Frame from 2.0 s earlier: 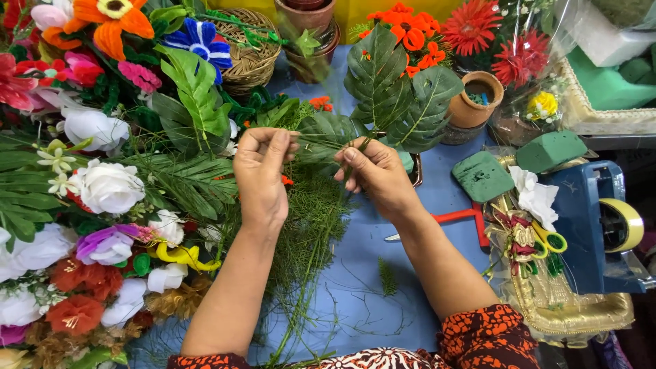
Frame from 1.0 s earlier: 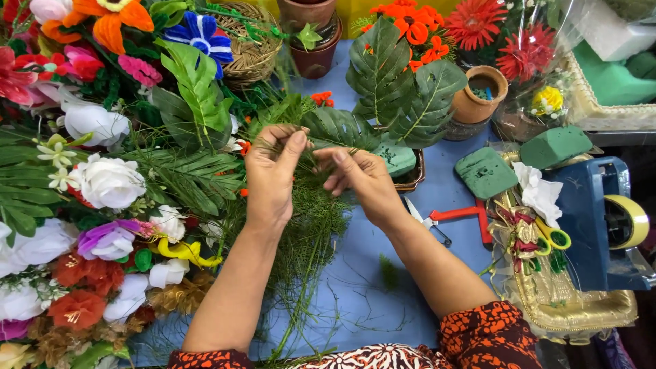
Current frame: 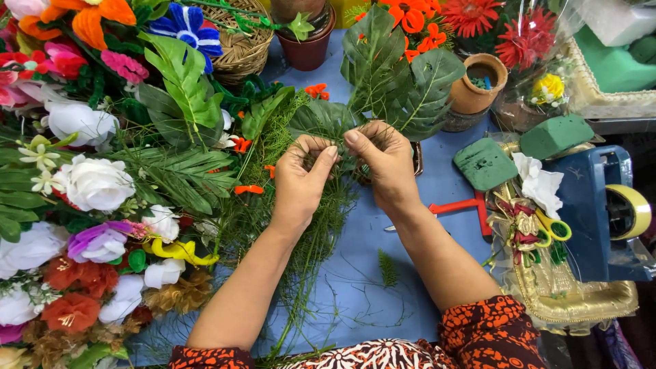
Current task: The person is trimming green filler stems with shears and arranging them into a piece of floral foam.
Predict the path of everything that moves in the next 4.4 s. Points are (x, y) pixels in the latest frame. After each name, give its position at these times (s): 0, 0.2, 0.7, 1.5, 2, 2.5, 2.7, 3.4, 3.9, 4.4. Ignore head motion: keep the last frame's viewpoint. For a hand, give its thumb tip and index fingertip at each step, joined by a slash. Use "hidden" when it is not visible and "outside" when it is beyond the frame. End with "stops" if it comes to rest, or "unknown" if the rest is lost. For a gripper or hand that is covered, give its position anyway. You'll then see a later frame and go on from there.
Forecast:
bunch of thin green filler sprigs: (339, 141) (337, 140) (342, 141) (345, 141) (333, 141) (338, 147) (335, 146) (314, 152) (325, 153) (336, 159)
left hand: (333, 147)/(334, 149) (329, 145)/(329, 145) (338, 157)/(335, 151) (339, 157)/(336, 153) (335, 153)/(331, 150) (337, 150)/(331, 146) (334, 149)/(328, 141) (318, 141)/(315, 136) (324, 143)/(316, 145) (329, 151)/(322, 156)
right hand: (348, 132)/(352, 139) (355, 127)/(359, 132) (373, 114)/(365, 109) (382, 111)/(381, 120) (426, 90)/(420, 99) (345, 166)/(341, 151) (329, 168)/(328, 164) (316, 189)/(312, 186) (326, 168)/(324, 158) (333, 180)/(343, 184)

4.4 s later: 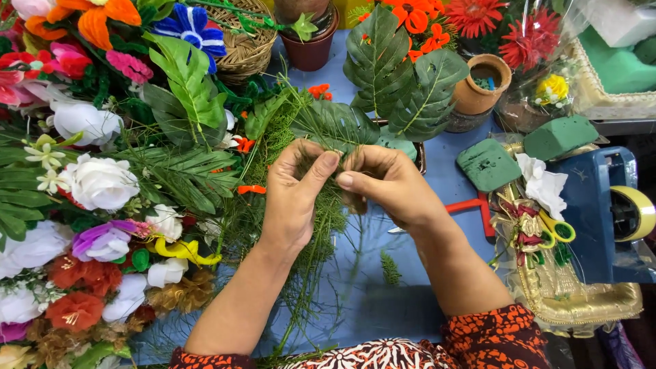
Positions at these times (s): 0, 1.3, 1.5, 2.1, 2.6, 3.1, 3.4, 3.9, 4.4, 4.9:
bunch of thin green filler sprigs: (339, 160) (335, 152) (332, 153) (322, 151) (331, 154) (330, 157) (337, 151) (340, 149) stops
left hand: (332, 152)/(326, 158) (341, 154)/(338, 160) (335, 150)/(332, 154) (299, 132)/(302, 135) (268, 116)/(276, 116) (330, 151)/(329, 143) (338, 160)/(338, 155) (341, 158)/(334, 154) (339, 157)/(334, 150) (344, 157)/(341, 155)
right hand: (337, 181)/(346, 185) (339, 145)/(340, 146) (332, 155)/(333, 143) (334, 158)/(334, 143) (338, 154)/(339, 141) (330, 161)/(332, 151) (338, 144)/(338, 137) (343, 145)/(348, 145) (397, 107)/(393, 112) (360, 131)/(365, 134)

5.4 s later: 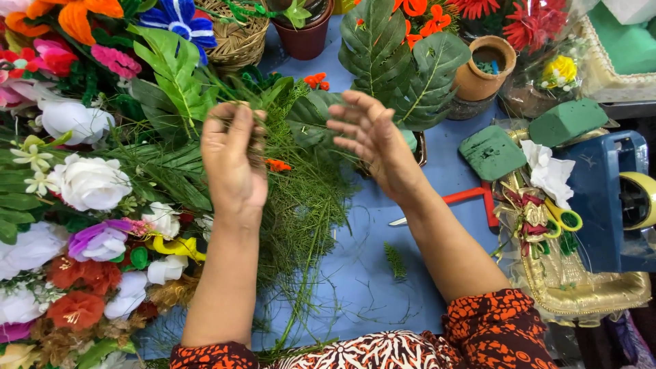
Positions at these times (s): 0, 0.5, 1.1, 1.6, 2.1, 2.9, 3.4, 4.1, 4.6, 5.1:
bunch of thin green filler sprigs: (256, 128) (301, 150) (311, 134) (315, 128) (343, 136) (321, 124) (334, 131) (307, 122) stops
left hand: (246, 108)/(241, 107) (192, 103)/(208, 86) (319, 129)/(311, 112) (320, 132)/(317, 130) (339, 151)/(337, 145) (325, 137)/(321, 133) (339, 153)/(337, 151) (314, 132)/(306, 126) (314, 129)/(308, 132) (296, 122)/(296, 123)
right hand: (393, 108)/(344, 96) (320, 168)/(317, 168) (323, 150)/(323, 152) (321, 151)/(321, 153) (355, 121)/(358, 122) (439, 74)/(436, 73) (337, 136)/(347, 127) (314, 161)/(317, 149) (314, 162)/(309, 156) (322, 146)/(320, 143)

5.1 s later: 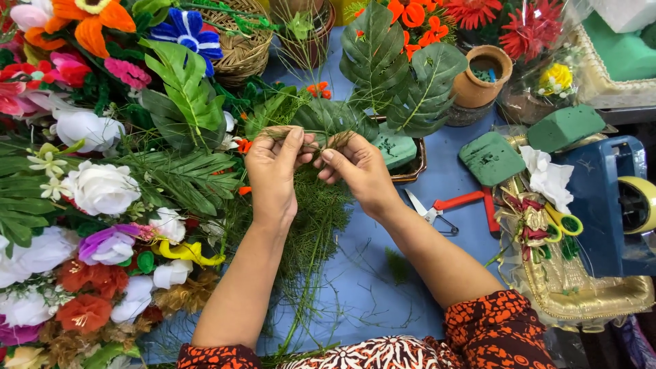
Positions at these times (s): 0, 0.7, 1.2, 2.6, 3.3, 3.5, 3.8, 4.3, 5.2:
red-handled shears: (437, 209) (437, 209) (437, 209) (432, 224) (414, 221) (381, 185) (347, 155) (337, 135) (337, 139)
bunch of thin green filler sprigs: (312, 131) (332, 127) (316, 123) (261, 110) (257, 108) (250, 106) (238, 104) stops
left hand: (299, 129)/(299, 130) (331, 146)/(328, 133) (320, 139)/(317, 136) (288, 125)/(286, 124) (286, 127)/(283, 125) (279, 125)/(277, 123) (269, 122)/(266, 119) (270, 124)/(267, 121) (264, 120)/(261, 119)
right hand: (325, 152)/(322, 149) (331, 148)/(334, 147) (332, 143)/(331, 132) (426, 259)/(436, 198) (405, 235)/(407, 183) (369, 201)/(364, 178) (339, 165)/(335, 157) (330, 144)/(326, 136) (329, 148)/(326, 141)

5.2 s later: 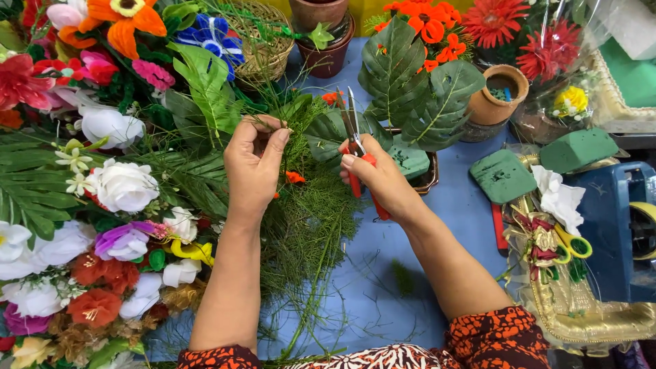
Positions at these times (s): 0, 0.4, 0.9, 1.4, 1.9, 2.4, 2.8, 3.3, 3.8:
bunch of thin green filler sprigs: (262, 111) (237, 106) (264, 111) (267, 111) (265, 111) (271, 114) (258, 111) (267, 112) (270, 112)
left hand: (283, 128)/(280, 127) (263, 122)/(262, 124) (284, 129)/(283, 127) (286, 129)/(284, 127) (284, 130)/(281, 129) (297, 138)/(294, 135) (280, 129)/(278, 126) (286, 129)/(283, 128) (289, 132)/(287, 130)
right hand: (345, 159)/(341, 151) (335, 165)/(333, 160) (346, 154)/(343, 153) (348, 150)/(347, 159) (347, 155)/(341, 154) (351, 148)/(345, 155) (354, 144)/(344, 150) (346, 154)/(342, 153) (349, 146)/(345, 162)

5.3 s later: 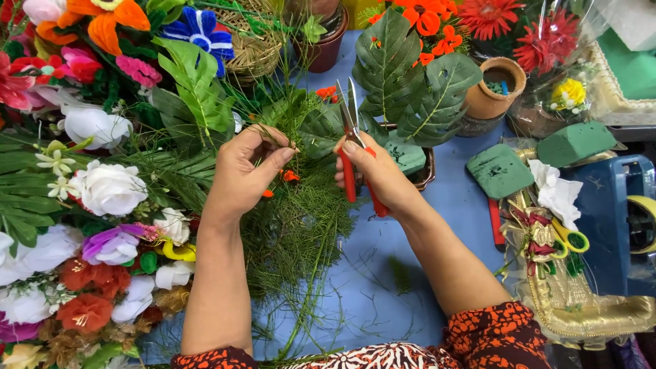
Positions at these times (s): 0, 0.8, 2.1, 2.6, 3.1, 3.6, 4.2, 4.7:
red-handled shears: (355, 141) (360, 134) (344, 151) (338, 177) (319, 319) (336, 301) (333, 175) (337, 153)
bunch of thin green filler sprigs: (277, 123) (264, 115) (248, 118) (227, 102) (240, 106) (241, 110) (234, 110) (239, 114)
left hand: (293, 148)/(288, 145) (284, 140)/(281, 138) (275, 142)/(272, 137) (252, 122)/(249, 122) (265, 127)/(262, 124) (266, 132)/(265, 127) (258, 128)/(257, 128) (265, 137)/(260, 133)
right hand: (344, 142)/(336, 150) (356, 133)/(339, 138) (332, 152)/(326, 160) (321, 193)/(315, 180) (319, 346)/(301, 318) (339, 343)/(312, 304) (321, 193)/(315, 185) (323, 175)/(318, 167)

